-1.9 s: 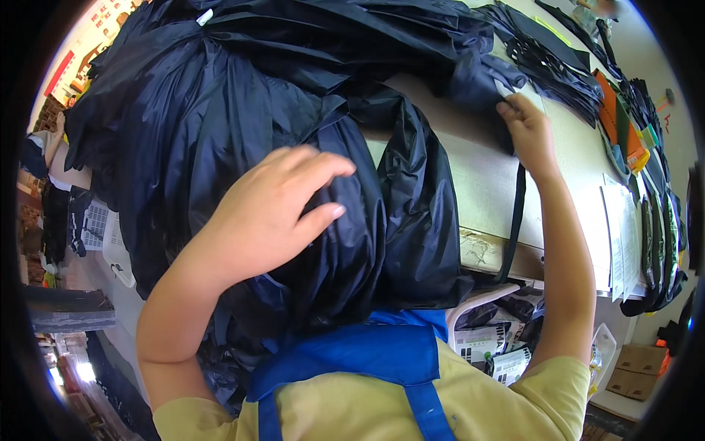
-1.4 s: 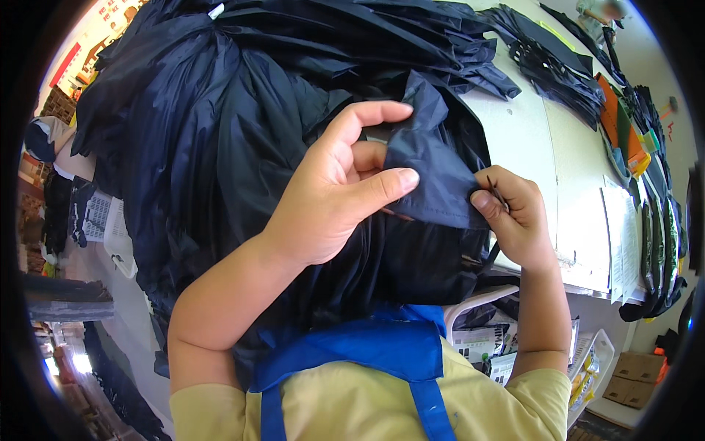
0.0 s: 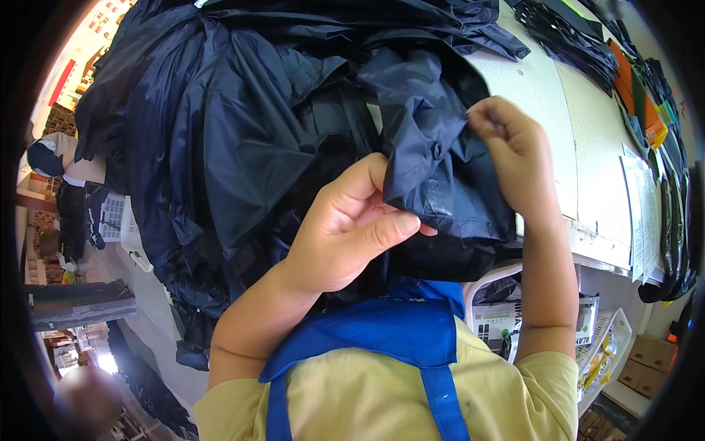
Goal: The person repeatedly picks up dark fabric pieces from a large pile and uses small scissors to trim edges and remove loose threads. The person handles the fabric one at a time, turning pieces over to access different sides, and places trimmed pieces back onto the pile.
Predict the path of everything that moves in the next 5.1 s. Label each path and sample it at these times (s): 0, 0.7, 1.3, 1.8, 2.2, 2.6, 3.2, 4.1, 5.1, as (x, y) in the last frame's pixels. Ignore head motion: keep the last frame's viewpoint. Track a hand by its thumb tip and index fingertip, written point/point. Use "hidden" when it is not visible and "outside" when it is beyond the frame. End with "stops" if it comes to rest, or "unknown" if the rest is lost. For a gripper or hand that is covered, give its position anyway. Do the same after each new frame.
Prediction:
small thread snips: hidden (475, 241) (519, 215) (470, 210) (436, 200) (428, 203) (474, 45) (360, 86) (282, 46)
dark navy fabric piece: (435, 154) (413, 128) (404, 127) (399, 128) (389, 127) (392, 128) (439, 205) (414, 175) (414, 175)
dark navy fabric piece: hidden hidden hidden hidden hidden hidden hidden (242, 97) (232, 114)
left hand: (409, 218)/(413, 190) (401, 203)/(414, 162) (351, 197)/(390, 148) (357, 201)/(391, 158) (379, 206)/(374, 157) (382, 211)/(378, 161) (400, 281)/(403, 271) (226, 162)/(203, 135) (164, 128)/(175, 134)
right hand: (472, 121)/(472, 120) (456, 216)/(460, 204) (501, 251)/(515, 176) (455, 231)/(478, 200) (424, 226)/(444, 188) (415, 228)/(432, 196) (473, 51)/(468, 47) (330, 108)/(300, 55) (262, 63)/(266, 69)

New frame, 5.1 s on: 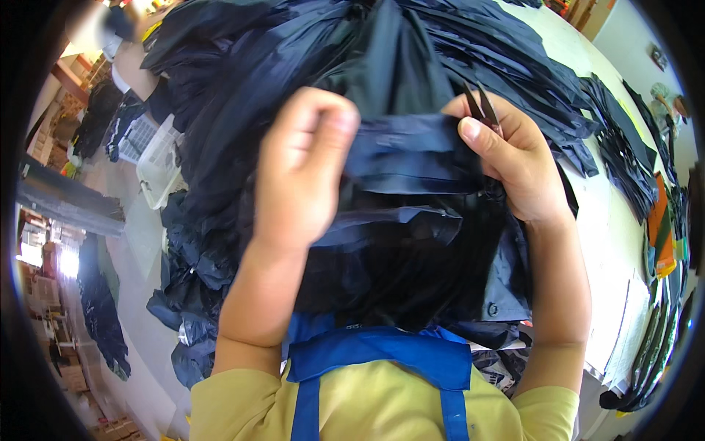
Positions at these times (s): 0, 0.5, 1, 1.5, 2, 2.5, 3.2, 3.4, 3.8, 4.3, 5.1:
small thread snips: (484, 114) (472, 72) (463, 44) (504, 45) (477, 55) (477, 56) (502, 74) (483, 74) (583, 126) (608, 221) (602, 260)
dark navy fabric piece: (402, 138) (287, 99) (287, 99) (287, 99) (287, 99) (287, 99) (287, 99) (287, 99) hidden hidden hidden
dark navy fabric piece: hidden hidden (409, 74) (415, 79) (413, 82) (409, 88) (438, 92) (426, 92) (495, 135) stops
left hand: (323, 105)/(327, 118) (267, 84)/(258, 77) (436, 107)/(416, 67) (390, 70)/(394, 77) (362, 69)/(374, 66) (352, 68)/(365, 65) (427, 76)/(423, 66) (416, 68)/(418, 71) (390, 97)/(401, 100) (444, 140)/(452, 112) (532, 218)/(543, 213)
right hand: (466, 119)/(450, 117) (528, 130)/(535, 109) (447, 57)/(458, 59) (472, 56)/(471, 49) (454, 60)/(454, 68) (456, 55)/(472, 73) (475, 85)/(471, 79) (466, 91)/(463, 83) (568, 124)/(564, 114) (599, 222)/(602, 211) (584, 267)/(607, 235)

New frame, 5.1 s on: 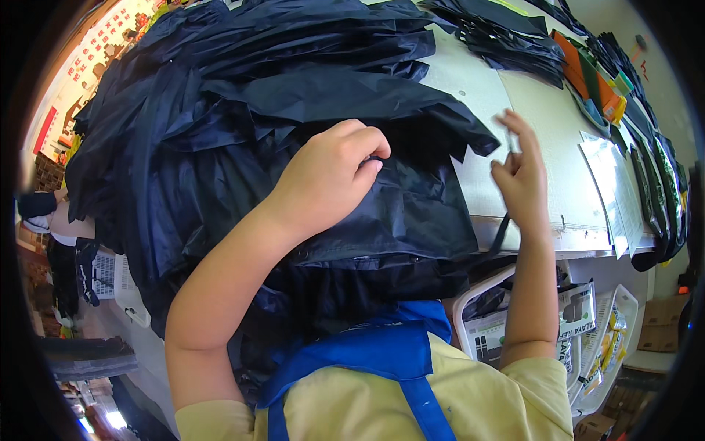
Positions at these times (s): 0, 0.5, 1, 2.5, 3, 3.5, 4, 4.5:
small thread snips: (511, 149) (505, 174) (477, 156) (446, 166) (436, 70) (364, 166) (308, 275) (312, 276)
dark navy fabric piece: (380, 101) (440, 147) (379, 158) (364, 238) (414, 172) stops
dark navy fabric piece: hidden hidden hidden hidden (391, 68) (331, 77) (344, 129) (339, 143)
left hand: (375, 164)/(381, 152) (429, 160)/(457, 125) (311, 144)/(329, 122) (347, 165)/(355, 154) (280, 300)/(303, 260) (282, 152)/(273, 93) (335, 183)/(331, 120) (305, 119)/(313, 118)
right hand: (495, 169)/(498, 121) (469, 184)/(474, 156) (443, 171)/(441, 155) (409, 187)/(406, 162) (424, 72)/(421, 63) (361, 138)/(353, 127) (322, 253)/(300, 236) (323, 258)/(295, 237)

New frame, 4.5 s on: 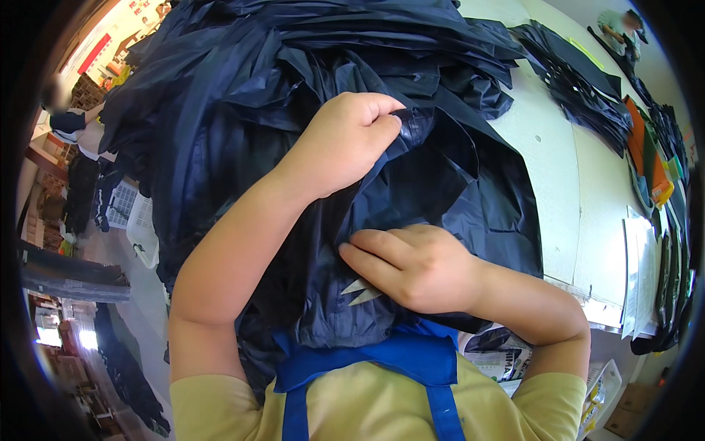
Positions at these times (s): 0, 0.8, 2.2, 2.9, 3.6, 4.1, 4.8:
small thread snips: (365, 290) (427, 151) (384, 325) (504, 125) (497, 151) (498, 157) (441, 269)
dark navy fabric piece: (424, 160) (387, 197) hidden hidden hidden hidden hidden
dark navy fabric piece: hidden hidden hidden (478, 131) (446, 203) (417, 202) (406, 207)
left hand: (397, 125)/(403, 125) (375, 147)/(389, 147) (437, 221)/(425, 201) (320, 278)/(323, 260) (386, 187)/(383, 153) (375, 259)/(401, 237) (398, 274)/(404, 249)
right hand: (379, 274)/(358, 246) (435, 172)/(430, 133) (388, 335)/(362, 318) (486, 124)/(494, 129) (484, 161)/(472, 155) (477, 162)/(466, 157) (433, 290)/(451, 256)

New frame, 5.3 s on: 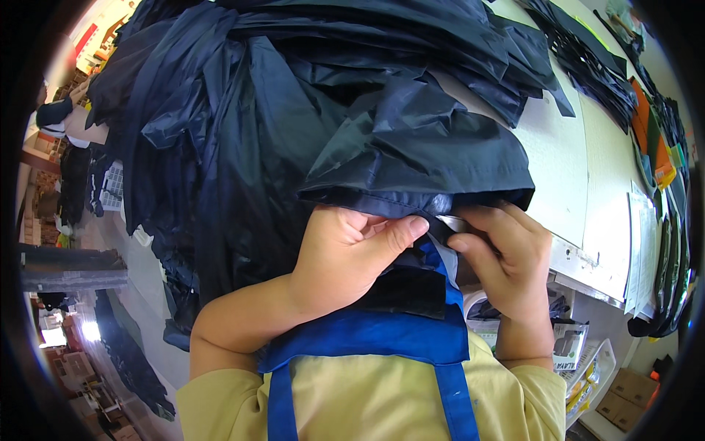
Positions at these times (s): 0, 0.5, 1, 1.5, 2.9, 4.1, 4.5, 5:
small thread snips: (457, 226) (548, 213) (380, 324) (454, 66) (390, 71) (329, 88) (349, 91) (346, 90)
dark navy fabric piece: (419, 154) (431, 166) (374, 237) stops
dark navy fabric piece: hidden hidden (390, 83) (275, 48) (243, 69) (267, 63) (269, 68) (276, 66)
left hand: (426, 228)/(432, 203) (408, 244)/(412, 221) (386, 138)/(404, 111) (256, 74)/(251, 66) (232, 131)/(212, 70) (308, 107)/(303, 94) stops
right hand: (449, 246)/(464, 214) (506, 208)/(553, 166) (395, 320)/(370, 305) (411, 83)/(414, 69) (350, 85)/(378, 60) (339, 115)/(350, 83) (352, 106)/(355, 81) (352, 98)/(354, 83)

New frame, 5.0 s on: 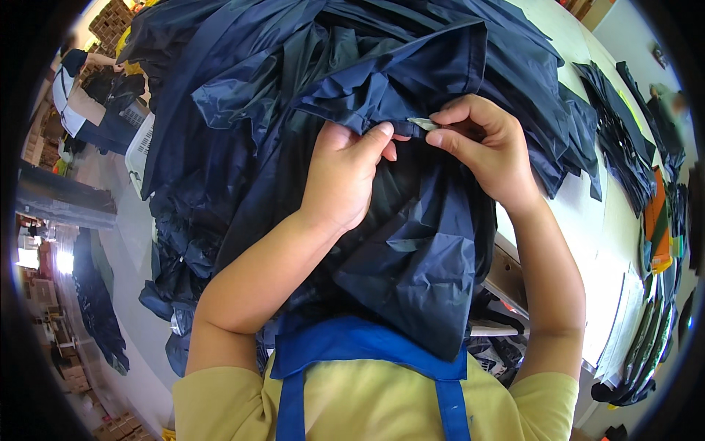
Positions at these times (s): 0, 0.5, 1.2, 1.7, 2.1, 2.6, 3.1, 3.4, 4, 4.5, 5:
small thread snips: (432, 126) (558, 124) (474, 209) (453, 249) (532, 160) (557, 160) (508, 210) (473, 240) (404, 291) (534, 275) (549, 231)
dark navy fabric piece: (397, 86) (422, 109) (343, 273) (343, 273) (343, 273) (343, 273) hidden hidden hidden hidden hidden
dark navy fabric piece: hidden hidden (529, 127) (480, 108) (476, 116) (458, 126) (428, 130) hidden hidden hidden hidden
dark navy fabric piece: hidden hidden hidden hidden hidden hidden (583, 141) (581, 145) (541, 135) (526, 157) (541, 184)
left hand: (387, 129)/(392, 116) (364, 150)/(375, 132) (517, 174)/(547, 110) (439, 155)/(473, 134) (436, 119)/(452, 122) (400, 58)/(406, 44) (390, 188)/(382, 172) (488, 170)/(508, 152) (504, 164)/(541, 119) (503, 144)/(515, 134) (521, 185)/(551, 129)
right hand: (437, 136)/(441, 121) (522, 119)/(552, 101) (483, 200)/(485, 184) (465, 236)/(466, 216) (504, 158)/(529, 147) (508, 165)/(543, 139) (579, 176)/(599, 151) (581, 209)/(582, 190) (433, 272)/(430, 260) (515, 254)/(529, 224) (543, 239)/(568, 214)

